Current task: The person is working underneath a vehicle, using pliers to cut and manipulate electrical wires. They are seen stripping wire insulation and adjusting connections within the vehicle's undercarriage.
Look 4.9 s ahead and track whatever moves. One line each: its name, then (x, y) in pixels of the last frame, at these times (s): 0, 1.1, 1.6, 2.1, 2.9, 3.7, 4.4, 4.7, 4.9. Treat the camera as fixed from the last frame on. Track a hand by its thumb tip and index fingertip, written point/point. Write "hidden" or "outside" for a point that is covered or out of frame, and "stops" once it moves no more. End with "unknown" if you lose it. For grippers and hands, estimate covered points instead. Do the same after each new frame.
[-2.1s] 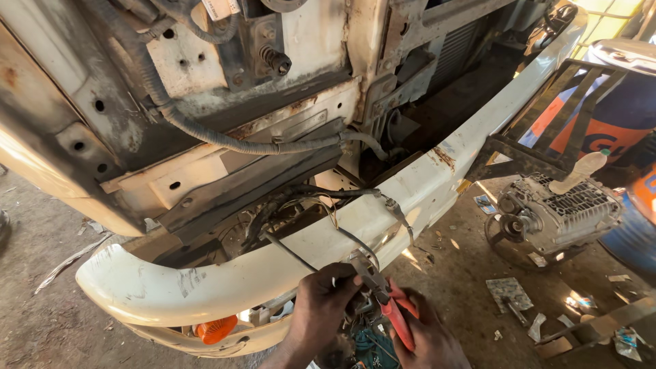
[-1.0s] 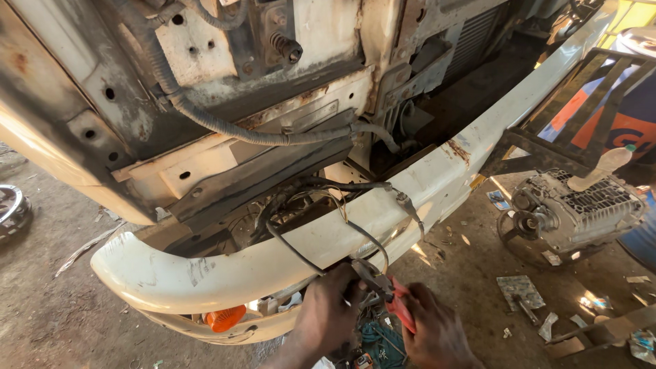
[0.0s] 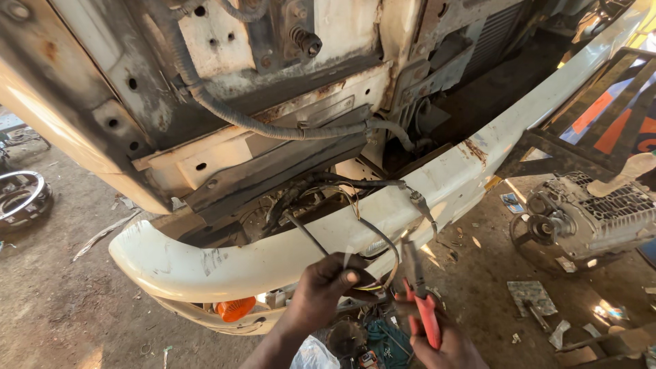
red-handled pliers: (418, 295) (373, 287) (351, 297) (444, 302) (511, 317) (406, 255) (355, 218) (339, 223) (329, 220)
black sleeved cable: (310, 236) (294, 245) (287, 240) (298, 245) (296, 215) stops
black taped wiring harness: (290, 194) (290, 194) (290, 194) (290, 194) (328, 179) (326, 168) (319, 172) (312, 171) (308, 170)
left hand: (355, 273)/(364, 267) (345, 282)/(344, 277) (322, 278)/(330, 281) (362, 330)/(358, 326) (320, 196)/(321, 196) (324, 169)/(322, 165) (319, 180)/(325, 174) (314, 187)/(324, 180) (314, 187)/(322, 183)
right hand: (413, 337)/(406, 298) (389, 313)/(384, 283) (380, 356)/(349, 331) (419, 319)/(413, 296) (461, 341)/(460, 313) (393, 298)/(413, 273) (356, 265)/(369, 264) (335, 265)/(350, 272) (318, 262)/(328, 251)

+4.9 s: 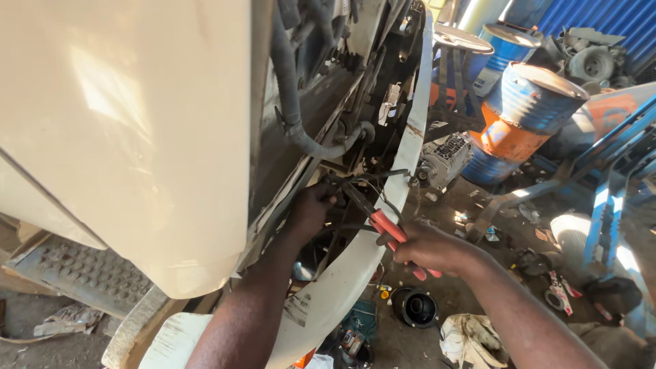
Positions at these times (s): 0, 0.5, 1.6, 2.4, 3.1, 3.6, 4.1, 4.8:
red-handled pliers: (379, 218) (367, 214) (359, 227) (362, 214) (359, 222) (361, 223) (368, 228) (372, 226)
left hand: (340, 197)/(342, 191) (341, 198)/(343, 193) (351, 207)/(343, 196) (339, 197)/(341, 191) (352, 204)/(343, 198) (353, 204)/(342, 198) (360, 210)/(349, 195) (365, 212)/(350, 190)
right hand: (396, 255)/(386, 246) (387, 247)/(384, 232) (358, 261)/(343, 242) (380, 249)/(374, 240) (365, 260)/(347, 244) (365, 261)/(347, 243) (372, 254)/(356, 242) (380, 271)/(362, 235)

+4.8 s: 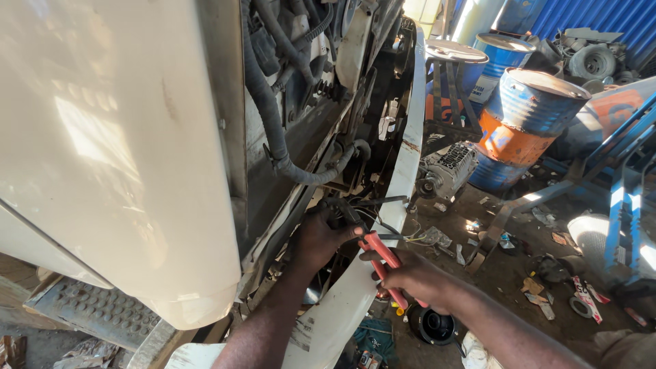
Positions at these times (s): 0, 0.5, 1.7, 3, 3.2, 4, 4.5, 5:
red-handled pliers: (372, 245) (370, 248) (368, 242) (355, 244) (355, 245) (379, 237) (389, 246) (462, 203)
left hand: (363, 231)/(348, 210) (362, 233)/(351, 221) (342, 225)/(344, 223) (348, 223)/(343, 219) (348, 225)/(342, 221) (338, 219)/(333, 212) (333, 224)/(337, 222) (324, 237)/(322, 232)
right hand: (383, 290)/(363, 254) (373, 275)/(375, 278) (386, 287)/(384, 248) (367, 278)/(354, 273) (368, 282)/(350, 273) (391, 277)/(370, 255) (406, 290)/(384, 265) (466, 223)/(463, 213)

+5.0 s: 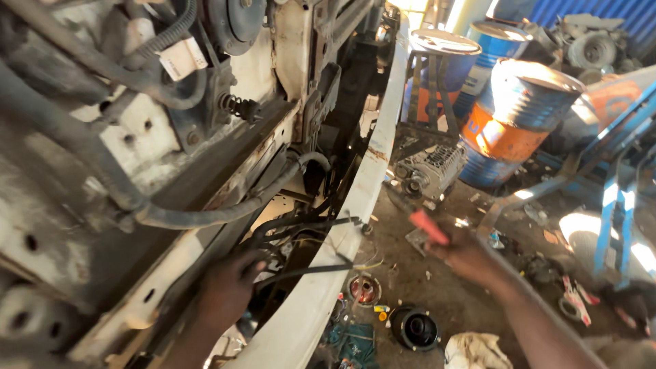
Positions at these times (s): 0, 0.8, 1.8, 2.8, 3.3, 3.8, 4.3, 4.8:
red-handled pliers: (422, 221) (428, 123) stops
black sleeved cable: (308, 271) (308, 271) (309, 266) (266, 341) (275, 342) (307, 295) stops
thin yellow and red wires: (332, 249) (332, 249) (332, 249) (332, 249) (332, 249) (332, 249) (340, 246) (346, 242)
black taped wiring harness: (264, 234) (251, 245) (250, 247) (252, 242) (250, 245) stops
left hand: (264, 264)/(263, 257) (226, 277)/(224, 268) (242, 273)/(237, 261) (243, 265)/(240, 257) (234, 264)/(233, 257) (228, 264)/(223, 260) (228, 266)/(222, 262) (231, 267)/(227, 264)
right hand: (425, 245)/(424, 232) (423, 139)/(423, 107) (376, 248)/(379, 252) outside outside (364, 288)/(344, 298) (362, 223)/(359, 223) (380, 230)/(375, 227)

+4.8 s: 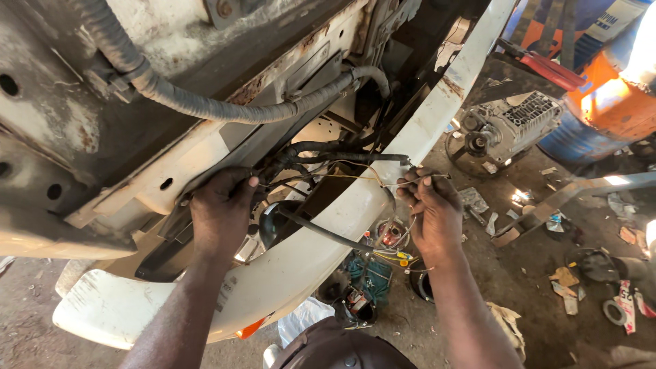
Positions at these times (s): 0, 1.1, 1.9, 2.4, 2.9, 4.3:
thin yellow and red wires: (383, 183) (377, 184) (389, 173) (368, 179) (370, 177) (383, 213)
left hand: (255, 180)/(252, 176) (257, 179)/(254, 175) (263, 177)/(261, 171) (263, 178)/(261, 173) (265, 179)/(262, 172) (271, 180)/(273, 172)
right hand: (426, 179)/(421, 175) (374, 194)/(381, 183) (401, 175)/(396, 171) (373, 198)/(372, 182) (376, 178)/(379, 187) (419, 216)/(404, 208)

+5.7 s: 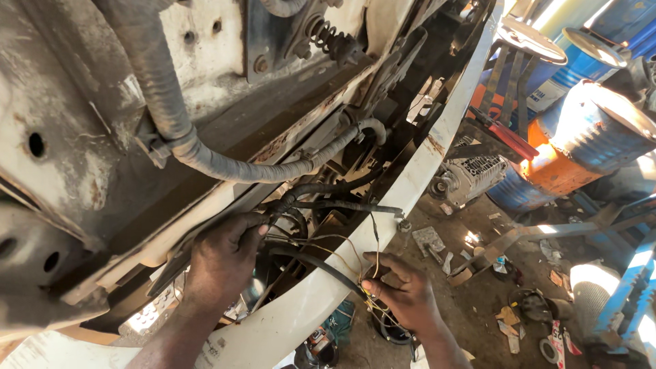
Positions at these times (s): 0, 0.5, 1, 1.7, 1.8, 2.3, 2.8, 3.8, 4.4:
thin yellow and red wires: (361, 261) (353, 258) (346, 255) (341, 255) (341, 255) (342, 252) (345, 260) (349, 261) (342, 266)
left hand: (263, 228)/(262, 223) (261, 231)/(258, 221) (256, 230)/(253, 220) (256, 228)/(253, 219) (255, 228)/(253, 219) (256, 227)/(253, 220) (256, 229)/(254, 219) (251, 230)/(250, 221) (246, 227)/(243, 217)
right hand: (367, 286)/(368, 260) (352, 278)/(359, 256) (352, 277)/(348, 263) (346, 276)/(349, 273) (345, 275)/(348, 274) (351, 258)/(349, 267) (350, 286)/(350, 262) (379, 273)/(373, 256) (380, 317)/(372, 302)

